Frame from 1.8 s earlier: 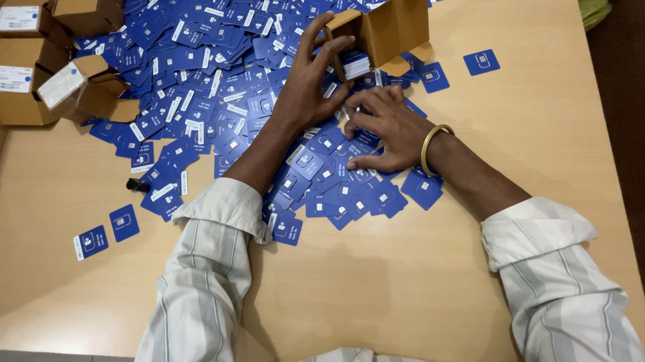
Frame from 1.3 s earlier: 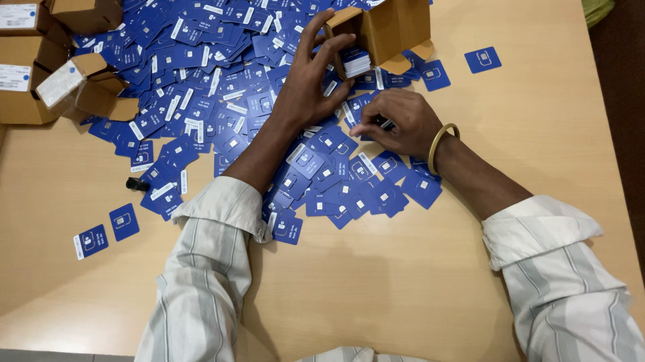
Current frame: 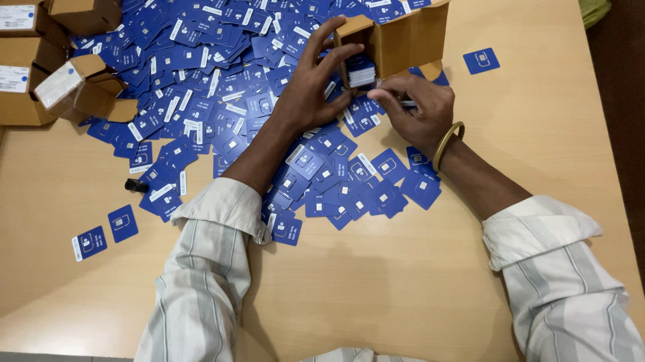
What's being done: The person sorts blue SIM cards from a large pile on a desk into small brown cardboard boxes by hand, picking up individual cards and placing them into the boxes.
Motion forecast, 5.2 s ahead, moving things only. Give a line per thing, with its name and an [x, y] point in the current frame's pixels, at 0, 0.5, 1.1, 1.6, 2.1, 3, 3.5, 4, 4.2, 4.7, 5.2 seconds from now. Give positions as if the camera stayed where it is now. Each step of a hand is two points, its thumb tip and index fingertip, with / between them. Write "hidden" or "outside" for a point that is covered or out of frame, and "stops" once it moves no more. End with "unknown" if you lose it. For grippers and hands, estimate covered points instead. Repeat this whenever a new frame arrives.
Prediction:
open brown cardboard box: [387, 46] [386, 45] [383, 45] [383, 44] [385, 44] [358, 28] [370, 36] [383, 47] [385, 46] [355, 29] [355, 30]
blue SIM card: hidden hidden hidden hidden hidden hidden [356, 119] [366, 72] [364, 77] hidden hidden
left hand: [354, 95]/[361, 48] [354, 95]/[360, 48] [355, 94]/[360, 48] [353, 95]/[360, 49] [360, 94]/[362, 49] [345, 75]/[337, 27] [347, 83]/[345, 31] [351, 92]/[360, 42] [353, 95]/[364, 50] [342, 73]/[334, 30] [343, 75]/[335, 31]
right hand: [371, 93]/[380, 89] [363, 105]/[375, 104] [354, 127]/[387, 121] [360, 118]/[362, 109] [372, 123]/[360, 122] [367, 134]/[362, 100] [362, 120]/[361, 113] [383, 84]/[378, 74] [378, 83]/[374, 65] [369, 134]/[361, 106] [369, 135]/[366, 103]

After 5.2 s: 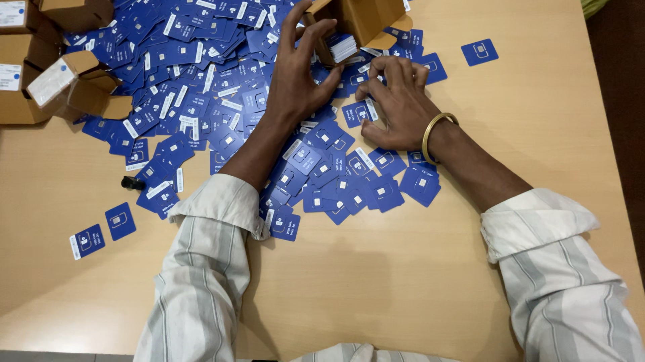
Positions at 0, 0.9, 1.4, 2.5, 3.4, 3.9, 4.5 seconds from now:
open brown cardboard box: [351, 22] [347, 41] [375, 39] [393, 64] [353, 47] [345, 79] [310, 71]
blue SIM card: hidden [405, 164] [405, 101] [377, 88] hidden hidden hidden
bunch of blue SIM cards: [340, 181] [340, 181] [340, 181] [340, 181] [344, 132] [372, 142] [389, 102]
left hand: [340, 68]/[331, 23] [339, 58]/[324, 16] [349, 75]/[344, 23] [362, 111]/[380, 68] [333, 88]/[319, 39] [325, 129]/[313, 84] [308, 109]/[287, 75]
right hand: [367, 129]/[364, 96] [397, 168]/[408, 150] [408, 100]/[411, 86] [392, 95]/[388, 87] [276, 184]/[261, 162] [372, 223]/[349, 178] [333, 212]/[310, 180]

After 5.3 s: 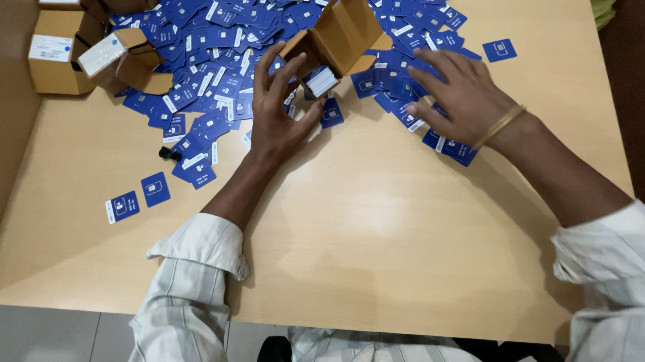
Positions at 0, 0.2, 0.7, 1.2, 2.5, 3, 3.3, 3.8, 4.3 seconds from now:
open brown cardboard box: [333, 48] [355, 66] [279, 63] [291, 72] [371, 58] [368, 54] [367, 59] [369, 63] [376, 63]
bunch of blue SIM cards: [405, 80] [405, 80] [424, 126] [408, 115] hidden hidden hidden hidden hidden
small heap of blue SIM cards: hidden hidden hidden hidden [471, 111] [463, 116] [466, 143] [462, 149] [462, 149]
left hand: [322, 102]/[307, 56] [330, 123]/[320, 75] [286, 107]/[255, 70] [297, 115]/[269, 76] [354, 100]/[347, 53] [350, 98]/[342, 52] [348, 97]/[343, 51] [348, 102]/[344, 58] [351, 109]/[349, 63]
right hand: [414, 113]/[415, 73] [437, 186]/[434, 128] [390, 130]/[394, 84] [331, 128]/[320, 95] [457, 75]/[478, 30] [434, 91]/[440, 53] [434, 130]/[439, 91] [435, 137]/[450, 104] [466, 103]/[462, 99]

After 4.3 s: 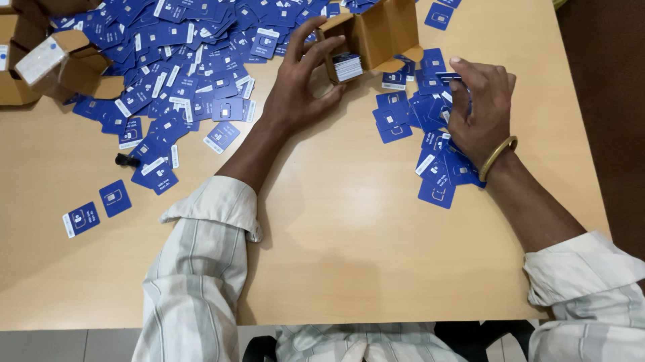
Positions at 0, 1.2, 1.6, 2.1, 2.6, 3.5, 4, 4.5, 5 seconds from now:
open brown cardboard box: [369, 40] [370, 43] [368, 43] [383, 55] [388, 50] [365, 40] [377, 43] stops
blue SIM card: hidden hidden [388, 104] [382, 77] [365, 72] hidden hidden hidden hidden
left hand: [343, 88]/[343, 40] [348, 91]/[349, 44] [347, 91]/[347, 43] [351, 99]/[360, 56] [355, 101]/[362, 51] [350, 90]/[342, 53] [349, 92]/[351, 33] [349, 91]/[349, 29] [347, 89]/[344, 27]
right hand: [454, 82]/[451, 77] [390, 105]/[393, 87] [382, 122]/[395, 93] [390, 90]/[395, 91] [389, 102]/[381, 97] [389, 138]/[390, 108] [377, 142]/[387, 113] [378, 139]/[387, 107] [383, 118]/[392, 81]

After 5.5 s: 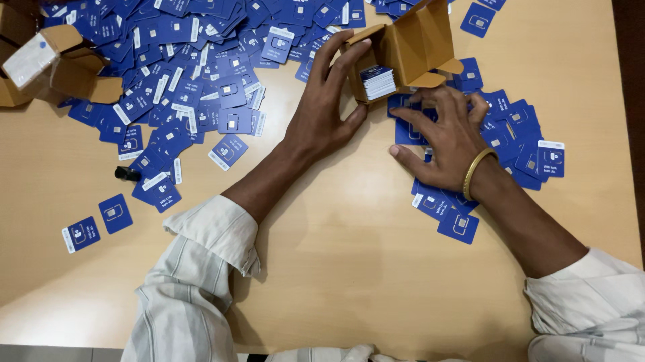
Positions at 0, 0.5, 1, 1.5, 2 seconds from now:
blue SIM card: [408, 132] [408, 132] [408, 132] [397, 133] [393, 120]
right hand: [396, 153]/[398, 118] [422, 141]/[429, 103] [423, 145]/[425, 114] [388, 154]/[409, 119] [407, 125]/[408, 115]

